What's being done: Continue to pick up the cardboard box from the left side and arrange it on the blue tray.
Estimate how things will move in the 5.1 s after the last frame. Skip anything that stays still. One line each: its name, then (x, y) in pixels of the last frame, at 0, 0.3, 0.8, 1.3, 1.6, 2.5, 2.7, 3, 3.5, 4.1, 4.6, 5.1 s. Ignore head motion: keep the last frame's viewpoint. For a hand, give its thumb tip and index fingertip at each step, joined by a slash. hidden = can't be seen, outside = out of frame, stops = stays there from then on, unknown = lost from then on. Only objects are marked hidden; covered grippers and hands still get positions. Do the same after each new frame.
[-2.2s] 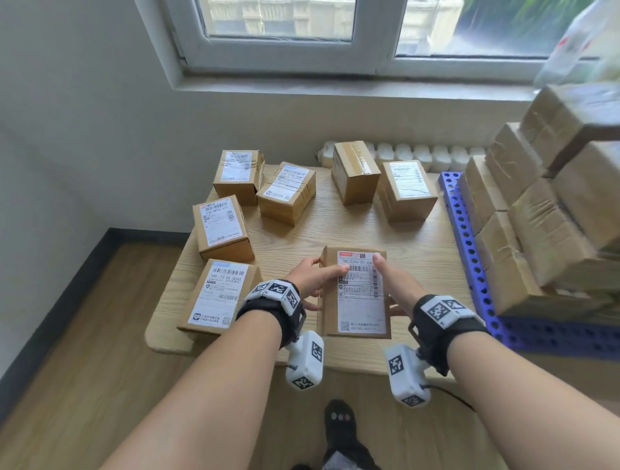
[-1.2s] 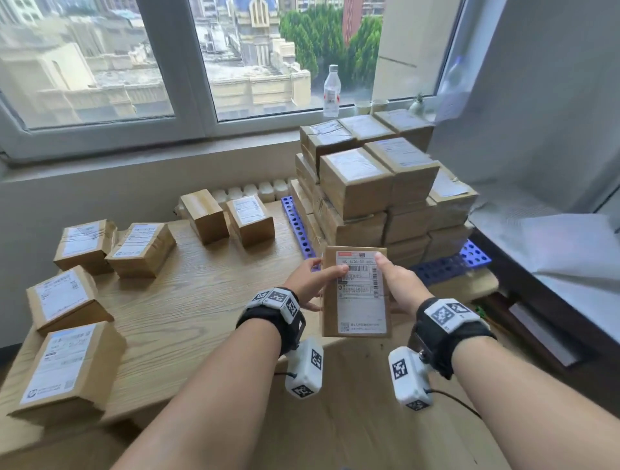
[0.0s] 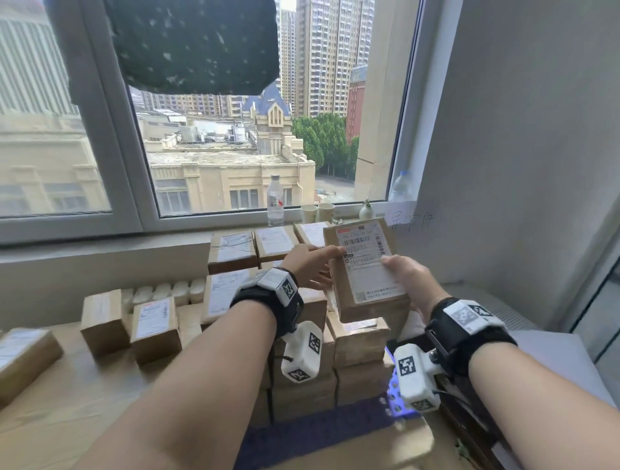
cardboard box with red-marked shipping label: (366, 268) (353, 268) (346, 285) (346, 288) (346, 278) stops
left hand: (343, 249)/(334, 262) (320, 251)/(309, 251) (316, 282)/(302, 260) (314, 284)/(302, 260) (310, 274)/(296, 255) (188, 315)/(177, 300) (123, 338)/(114, 323) outside outside outside outside outside
right hand: (379, 256)/(377, 263) (368, 255)/(364, 267) (353, 272)/(353, 290) (356, 268)/(357, 275) (340, 256)/(342, 245) (210, 293)/(201, 285) (153, 316)/(145, 308) (34, 358)/(34, 349) outside outside outside outside

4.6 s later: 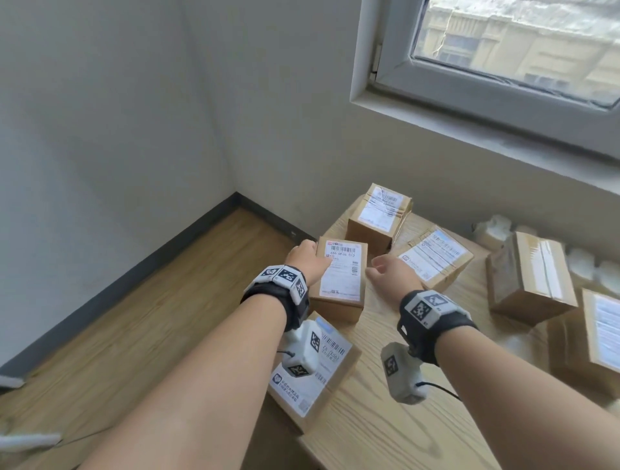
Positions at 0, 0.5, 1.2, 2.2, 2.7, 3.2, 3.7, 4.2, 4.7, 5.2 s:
cardboard box with white barcode label: (341, 277) (342, 277) (384, 272) outside outside outside outside outside outside outside
left hand: (329, 255)/(318, 249) (330, 267)/(324, 265) (371, 265)/(352, 237) outside unknown
right hand: (369, 266)/(369, 265) (356, 282)/(355, 281) (408, 285)/(415, 281) outside unknown

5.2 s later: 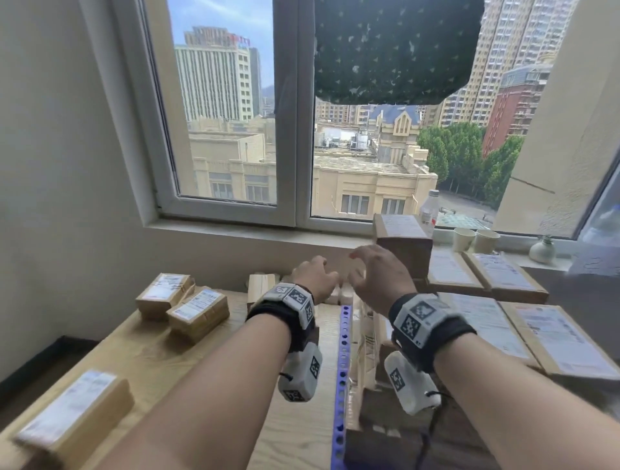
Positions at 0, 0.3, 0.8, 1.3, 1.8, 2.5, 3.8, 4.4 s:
cardboard box with black-logo label: (76, 417) (76, 417) (76, 417) (76, 417) (73, 412) (154, 424) outside (565, 356)
left hand: (334, 274)/(322, 261) (272, 288)/(266, 275) (133, 306)/(138, 297) (71, 343)/(80, 334) (84, 380)/(81, 387) (164, 386)/(158, 405) (484, 457)/(445, 435) (528, 264)/(500, 291)
right hand: (350, 266)/(347, 253) (298, 277)/(295, 266) (170, 300)/(173, 290) (116, 338)/(124, 337) (116, 379)/(138, 371) (177, 390)/(182, 406) outside (581, 324)/(559, 330)

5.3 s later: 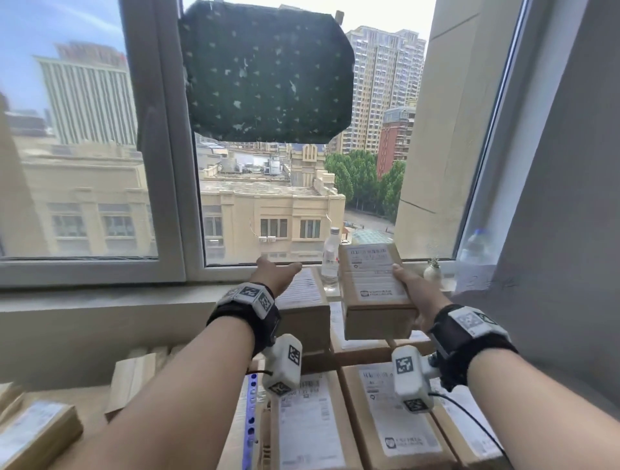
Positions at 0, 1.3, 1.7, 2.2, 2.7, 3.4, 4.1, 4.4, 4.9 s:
cardboard box with black-logo label: (376, 289) (350, 304) stops
cardboard box with wrinkled label: (189, 413) (189, 413) (189, 413) (189, 413) (189, 413) (189, 413) (185, 412) (175, 452) outside
left hand: (300, 265)/(263, 262) (290, 276)/(262, 279) (263, 290)/(239, 292) (172, 340)/(155, 335) (10, 420)/(15, 409) (81, 423)/(88, 410) (162, 421)/(163, 417) (159, 437)/(151, 450) outside
right hand: (385, 265)/(384, 282) (359, 262)/(360, 256) (327, 265)/(318, 266) (198, 317)/(191, 319) (73, 390)/(69, 394) (139, 408)/(151, 398) (190, 419)/(207, 405) (186, 454)/(189, 446) outside

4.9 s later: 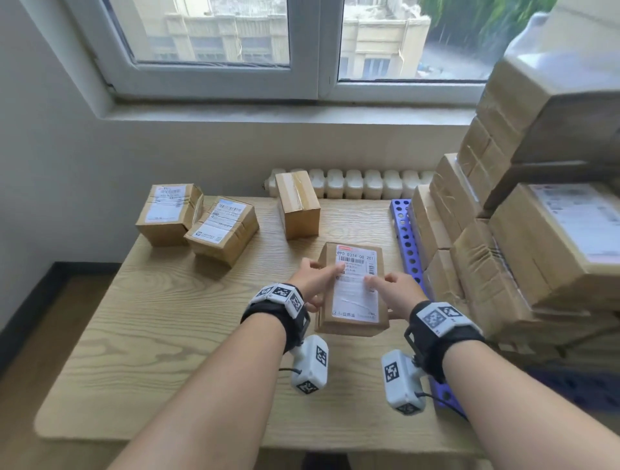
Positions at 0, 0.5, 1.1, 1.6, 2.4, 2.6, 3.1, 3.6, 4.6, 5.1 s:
cardboard box with wrinkled label: (353, 288) (393, 313) (516, 398) (573, 467) outside outside outside outside outside outside
left hand: (341, 262)/(320, 266) (408, 309)/(370, 293) (563, 420)/(504, 403) outside/(571, 466) outside outside outside outside outside/(611, 43) (605, 218)/(515, 215)
right hand: (366, 276)/(374, 289) (432, 284)/(428, 311) (614, 373)/(613, 416) outside outside outside outside outside outside outside

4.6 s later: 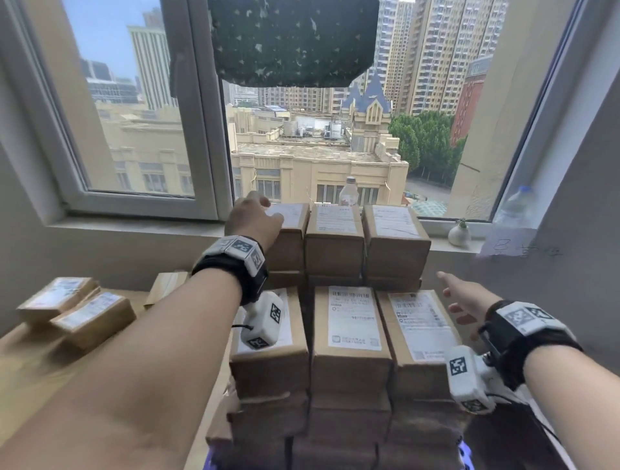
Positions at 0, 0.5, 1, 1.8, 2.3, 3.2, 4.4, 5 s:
taped plain cardboard box: (166, 289) (166, 289) (166, 289) (166, 289) (166, 289) (166, 289) (149, 305) (146, 297)
left hand: (276, 214)/(268, 205) (278, 312)/(249, 309) (262, 301)/(256, 330) (192, 294)/(187, 307) (75, 336)/(84, 329) (59, 306)/(68, 304) (145, 305)/(141, 302) (124, 282)/(129, 299)
right hand: (437, 273)/(443, 296) (417, 315)/(430, 323) (439, 309)/(435, 341) (277, 293)/(278, 301) (124, 324)/(126, 333) (126, 301)/(137, 300) (167, 322)/(159, 313) (165, 311)/(171, 317)

